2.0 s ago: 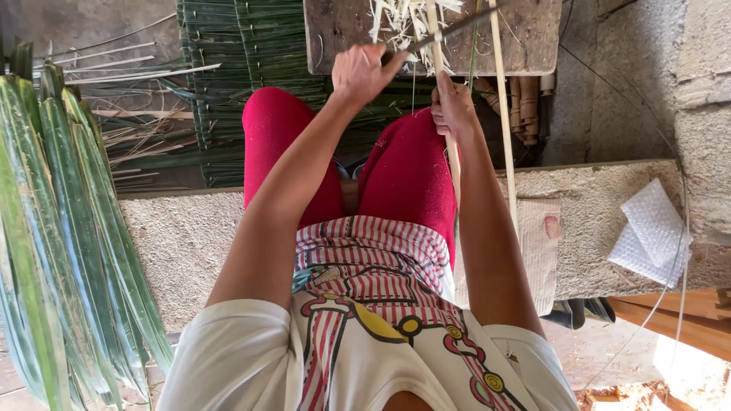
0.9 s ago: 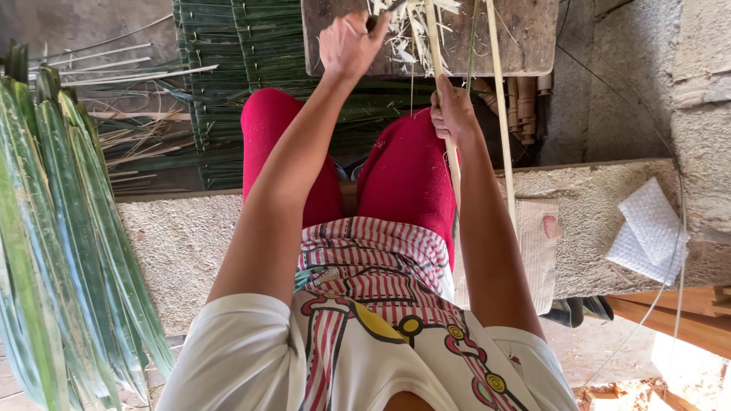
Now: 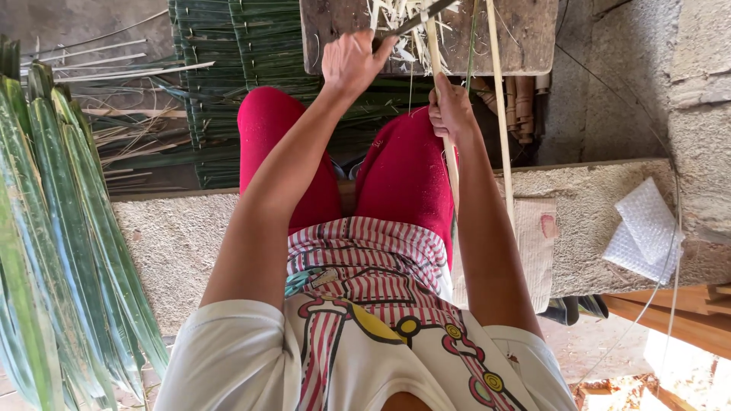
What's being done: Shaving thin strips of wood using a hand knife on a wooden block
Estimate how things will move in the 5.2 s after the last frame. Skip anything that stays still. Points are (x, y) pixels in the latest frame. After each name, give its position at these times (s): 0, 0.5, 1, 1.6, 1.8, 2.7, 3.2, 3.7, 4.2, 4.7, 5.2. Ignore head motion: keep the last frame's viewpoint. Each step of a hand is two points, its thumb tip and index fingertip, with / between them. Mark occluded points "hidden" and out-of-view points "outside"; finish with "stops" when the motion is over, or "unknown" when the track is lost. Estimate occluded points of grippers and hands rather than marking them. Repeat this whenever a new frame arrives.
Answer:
long dark-bladed knife: (411, 22) (414, 44) (396, 48) (411, 51) (416, 58) (410, 3) (421, 50) (422, 45) (425, 13) (418, 47) (428, 39)
left hand: (396, 37)/(374, 54) (389, 64)/(372, 83) (375, 73)/(344, 95) (381, 78)/(353, 96) (385, 82)/(355, 98) (396, 20)/(375, 43) (397, 65)/(368, 80) (399, 60)/(374, 69) (403, 24)/(380, 50) (390, 67)/(364, 82) (403, 55)/(379, 67)
right hand: (438, 71)/(434, 102) (439, 75)/(434, 101) (447, 89)/(432, 99) (433, 86)/(426, 92) (432, 82)/(423, 92) (435, 79)/(426, 96) (434, 78)/(425, 95) (434, 81)/(422, 93) (432, 79)/(421, 91) (433, 78)/(421, 92) (438, 76)/(425, 89)

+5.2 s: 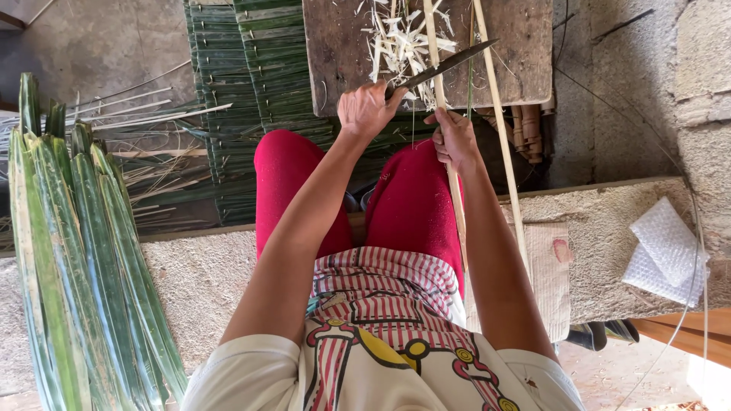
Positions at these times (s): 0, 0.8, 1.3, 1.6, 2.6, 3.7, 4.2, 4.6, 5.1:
long dark-bladed knife: (427, 74) (424, 86) (403, 34) (426, 70) (405, 34) (413, 35) (417, 76) (418, 65) (423, 69)
left hand: (404, 91)/(383, 102) (400, 101)/(370, 117) (396, 42)/(375, 63) (404, 86)/(378, 101) (392, 46)/(374, 64) (399, 48)/(375, 69) (394, 91)/(367, 106) (396, 80)/(372, 98) (400, 84)/(374, 100)

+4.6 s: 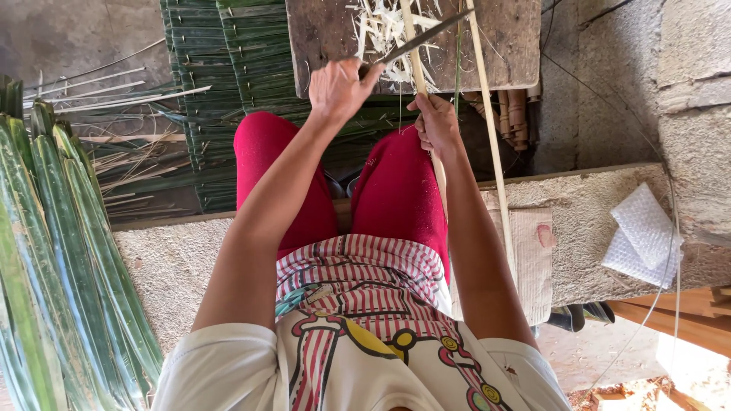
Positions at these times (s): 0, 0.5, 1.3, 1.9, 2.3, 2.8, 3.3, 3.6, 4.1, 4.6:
long dark-bladed knife: (404, 48) (410, 53) (401, 57) (399, 52) (380, 27) (390, 42) (369, 17) (381, 31) (399, 66) (407, 86)
left hand: (382, 63)/(357, 82) (386, 68)/(359, 85) (378, 74)/(349, 91) (378, 70)/(356, 86) (369, 37)/(350, 61) (371, 60)/(345, 82) (363, 25)/(346, 50) (366, 49)/(345, 69) (374, 87)/(355, 107) (374, 103)/(355, 118)

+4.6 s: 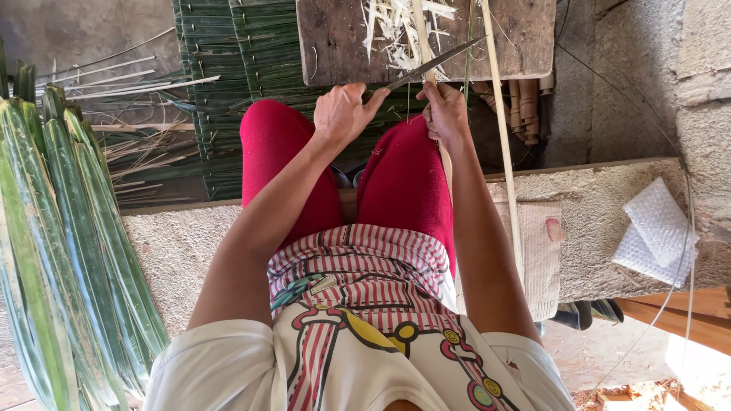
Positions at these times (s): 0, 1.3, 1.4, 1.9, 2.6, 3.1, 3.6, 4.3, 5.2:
long dark-bladed knife: (416, 73) (421, 34) (409, 20) (420, 60) (423, 61) (395, 24) (421, 62) (428, 56) (411, 21)
left hand: (382, 91)/(362, 106) (409, 48)/(389, 70) (400, 31)/(380, 53) (393, 80)/(362, 98) (400, 75)/(374, 88) (388, 27)/(370, 56) (392, 77)/(363, 95) (405, 71)/(377, 84) (395, 31)/(373, 58)

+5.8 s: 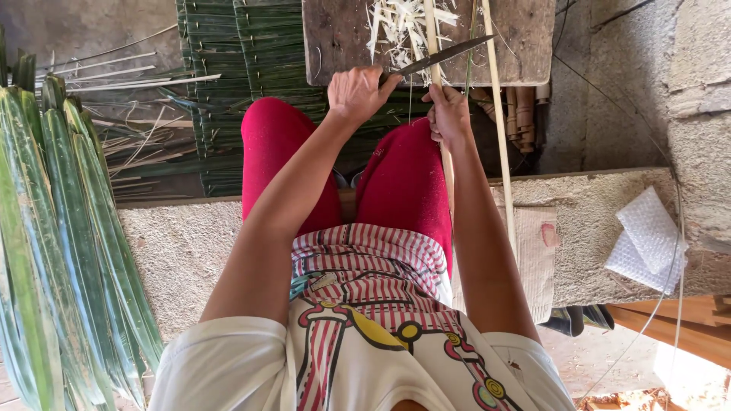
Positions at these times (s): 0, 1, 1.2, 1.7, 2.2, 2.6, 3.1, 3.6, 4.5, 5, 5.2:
long dark-bladed knife: (425, 63) (410, 61) (399, 56) (397, 70) (397, 67) (404, 60) (399, 55) (404, 64) (404, 66) (412, 57) (421, 44)
pale wood strip with slanted tip: (437, 94) (434, 93) (437, 89) (441, 99) (442, 91) (447, 89) (432, 80) (432, 84) (431, 90) stops
left hand: (400, 74)/(371, 90) (385, 80)/(357, 96) (384, 89)/(364, 104) (373, 94)/(359, 105) (373, 91)/(359, 102) (376, 92)/(359, 103) (368, 90)/(353, 103) (375, 94)/(356, 103) (375, 92)/(357, 103) (386, 79)/(362, 95) (398, 66)/(375, 80)
right hand: (432, 86)/(426, 99) (428, 86)/(421, 102) (434, 85)/(430, 96) (466, 132)/(467, 142) (451, 151)/(461, 157) (455, 153)/(460, 155) (436, 110)/(422, 111) (433, 104)/(420, 116) (432, 101)/(419, 120) stops

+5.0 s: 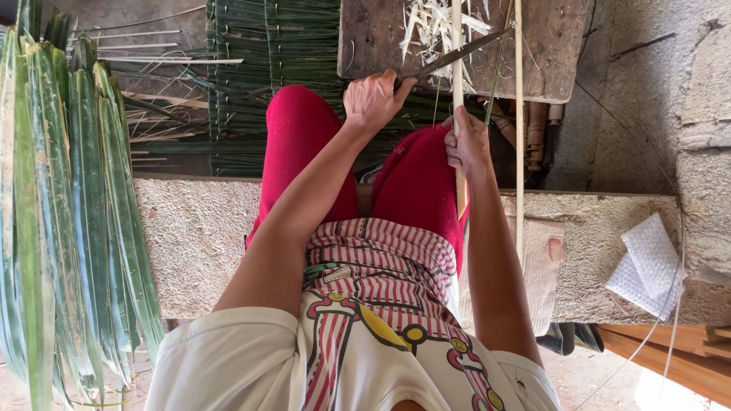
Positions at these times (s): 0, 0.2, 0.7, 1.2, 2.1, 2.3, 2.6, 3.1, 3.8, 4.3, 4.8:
long dark-bladed knife: (441, 62) (451, 50) (452, 46) (447, 58) (439, 60) (443, 58) (450, 45) (444, 41) (446, 50) (444, 14) (448, 53)
left hand: (413, 80)/(387, 93) (426, 69)/(400, 80) (430, 61)/(402, 76) (420, 72)/(393, 86) (412, 73)/(379, 88) (416, 70)/(385, 85) (428, 58)/(400, 71) (426, 52)/(402, 69) (422, 63)/(393, 77) (440, 17)/(412, 24) (423, 64)/(394, 77)

